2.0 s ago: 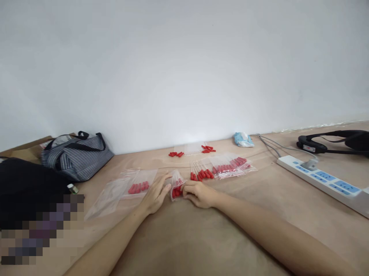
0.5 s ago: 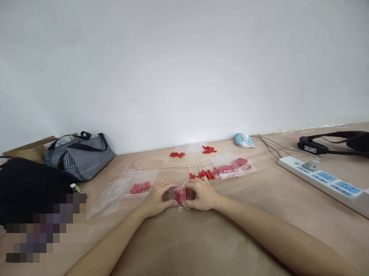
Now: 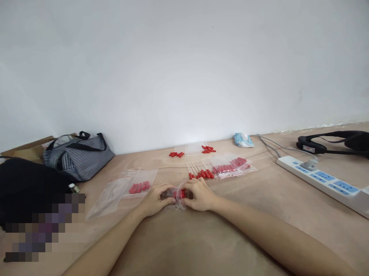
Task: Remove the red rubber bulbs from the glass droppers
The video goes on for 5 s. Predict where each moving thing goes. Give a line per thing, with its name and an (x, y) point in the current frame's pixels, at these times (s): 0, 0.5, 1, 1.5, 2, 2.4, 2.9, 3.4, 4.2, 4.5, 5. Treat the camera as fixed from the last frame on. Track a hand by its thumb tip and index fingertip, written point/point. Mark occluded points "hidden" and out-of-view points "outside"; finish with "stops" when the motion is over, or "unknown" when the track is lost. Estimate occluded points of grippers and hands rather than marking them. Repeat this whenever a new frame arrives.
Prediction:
clear zip bag: (174, 196) (173, 196) (174, 197) (166, 209) (166, 209) (166, 209) (166, 209) (174, 203) (184, 211) (184, 212) (181, 209)
bunch of red-bulb glass droppers: (183, 194) (184, 196) (194, 179) (207, 157) (184, 179) stops
bunch of red-bulb glass droppers: hidden hidden (180, 198) (175, 202) (175, 202) (175, 202) (175, 202) (177, 201) (189, 203) (196, 199) (216, 161)
left hand: (176, 200)/(177, 191) (177, 201)/(177, 193) (176, 202)/(175, 189) (169, 189)/(170, 185) (187, 171)/(187, 173) (188, 170)/(186, 174) (186, 171)/(185, 169) (174, 200)/(178, 188) (185, 215)/(188, 194) (186, 215)/(189, 196) (183, 212)/(194, 198)
right hand: (182, 203)/(180, 194) (180, 205)/(175, 196) (188, 183)/(187, 181) (204, 160)/(206, 157) (186, 182)/(181, 174) (191, 192)/(195, 183) (187, 185)/(195, 183) (187, 198)/(186, 197) (195, 209)/(195, 203) (195, 208)/(194, 202) (217, 162)/(216, 160)

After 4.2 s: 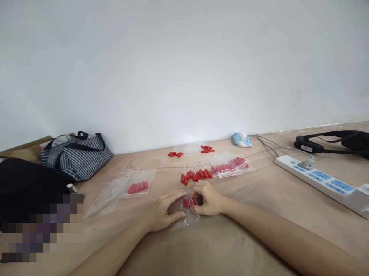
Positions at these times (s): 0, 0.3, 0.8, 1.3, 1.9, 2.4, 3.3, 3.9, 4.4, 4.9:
clear zip bag: (182, 211) (182, 211) (180, 209) (178, 209) (167, 207) (145, 204) (107, 200) stops
clear zip bag: (140, 182) (140, 182) (140, 182) (140, 182) (140, 182) (140, 182) (166, 182) stops
bunch of red-bulb glass droppers: (188, 202) (194, 198) (215, 160) (194, 170) (193, 174) hidden hidden hidden hidden hidden
left hand: (184, 215)/(187, 194) (184, 215)/(188, 195) (181, 212)/(192, 197) (175, 196)/(177, 189) (166, 194)/(161, 197) unknown
right hand: (193, 209)/(193, 202) (193, 207)/(193, 202) (216, 161)/(215, 159) (195, 170)/(190, 168) (194, 175)/(193, 174) (201, 186)/(198, 186) (193, 191)/(191, 192) (181, 194)/(179, 191) (178, 191)/(179, 192) (177, 193)/(177, 189)

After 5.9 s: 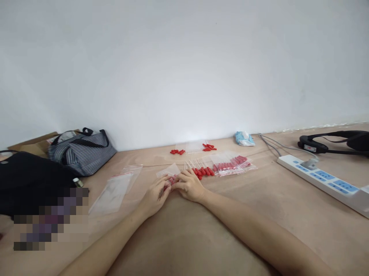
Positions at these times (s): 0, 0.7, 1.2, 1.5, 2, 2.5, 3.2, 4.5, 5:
clear zip bag: (170, 175) (174, 187) (180, 198) (180, 197) (181, 198) stops
bunch of red-bulb glass droppers: hidden hidden hidden (188, 195) (195, 194) (199, 185) (210, 159) (196, 173) hidden
left hand: (169, 187)/(170, 191) (165, 187)/(169, 182) (176, 207)/(179, 196) (179, 204)/(180, 196) (179, 204)/(179, 198) (179, 204)/(179, 198) (199, 178)/(199, 170) (183, 185)/(186, 179) (182, 213)/(187, 194)
right hand: (174, 187)/(171, 190) (181, 198)/(182, 200) (192, 200)/(193, 196) (192, 207)/(194, 197) (194, 203)/(197, 197) (199, 190)/(198, 185) (208, 159)/(211, 159) (201, 179)/(201, 179) (190, 206)/(193, 198)

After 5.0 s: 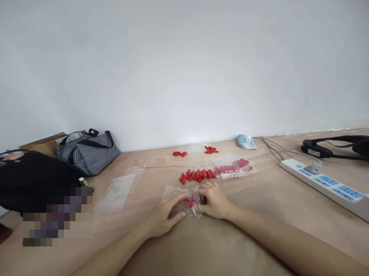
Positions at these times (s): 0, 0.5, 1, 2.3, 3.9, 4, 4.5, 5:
clear zip bag: (183, 202) (185, 203) (184, 204) (180, 203) hidden (115, 194) (105, 203) (107, 206)
clear zip bag: (227, 166) (227, 166) (227, 166) (227, 166) (226, 167) (227, 167) (235, 168) (184, 222)
bunch of red-bulb glass droppers: (190, 202) (205, 201) (227, 167) (179, 176) (178, 177) (178, 177) (178, 177) hidden
left hand: (184, 214)/(189, 195) (183, 215)/(188, 197) (184, 215)/(189, 201) (186, 171)/(178, 173) unknown
right hand: (192, 207)/(195, 200) (205, 209)/(205, 203) (226, 172)/(225, 169) (208, 208)/(195, 203) (228, 170)/(235, 164) (228, 171)/(235, 164) (237, 155)/(241, 159) (190, 192)/(194, 194)

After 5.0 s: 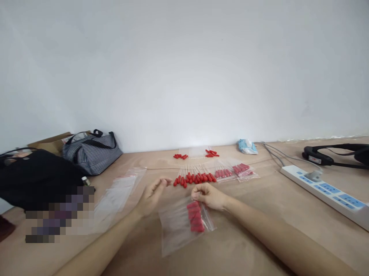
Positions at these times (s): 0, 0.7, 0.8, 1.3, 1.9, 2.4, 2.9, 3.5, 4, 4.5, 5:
clear zip bag: (184, 223) (183, 223) (183, 223) (182, 224) (178, 227) (180, 224) (186, 211) (189, 210) (191, 211) (190, 212) (185, 215)
bunch of red-bulb glass droppers: hidden hidden hidden hidden hidden hidden (191, 208) (197, 206) (202, 204) (212, 188) (205, 164)
left hand: (166, 183)/(171, 183) (187, 204)/(197, 200) (190, 203)/(199, 202) (192, 202)/(194, 209) (192, 208)/(191, 212) (181, 210)/(188, 198) (181, 218)/(186, 200) (184, 218)/(190, 202) (184, 218)/(190, 202) (183, 219)/(189, 203) (183, 182)/(179, 170)
right hand: (190, 195)/(195, 197) (198, 212)/(198, 202) (199, 211)/(200, 199) (200, 210)/(197, 211) (195, 211)/(196, 215) (202, 210)/(197, 214) (197, 224)/(194, 208) (204, 216)/(200, 208) (204, 214)/(202, 206) (213, 193)/(211, 186) (203, 167)/(201, 163)

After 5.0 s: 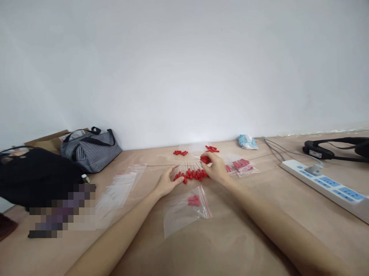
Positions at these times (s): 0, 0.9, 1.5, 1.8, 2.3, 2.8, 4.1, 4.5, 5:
bunch of red-bulb glass droppers: (205, 160) (197, 173) hidden hidden hidden hidden hidden hidden hidden
bunch of red-bulb glass droppers: (193, 202) (193, 202) (193, 202) (192, 202) (193, 203) (206, 194) (174, 175) stops
left hand: (183, 178)/(179, 166) (190, 182)/(188, 167) (183, 172)/(183, 169) (186, 212)/(191, 198) (188, 216)/(193, 198) (187, 217)/(192, 200) (179, 170)/(173, 170) (179, 170)/(172, 172) (172, 170)/(170, 174)
right hand: (203, 163)/(201, 159) (197, 177)/(194, 170) (205, 197)/(206, 196) (198, 207)/(199, 201) (196, 209)/(197, 207) (210, 201)/(209, 192) (203, 192)/(200, 189) (204, 192)/(200, 190) (203, 193)/(201, 195)

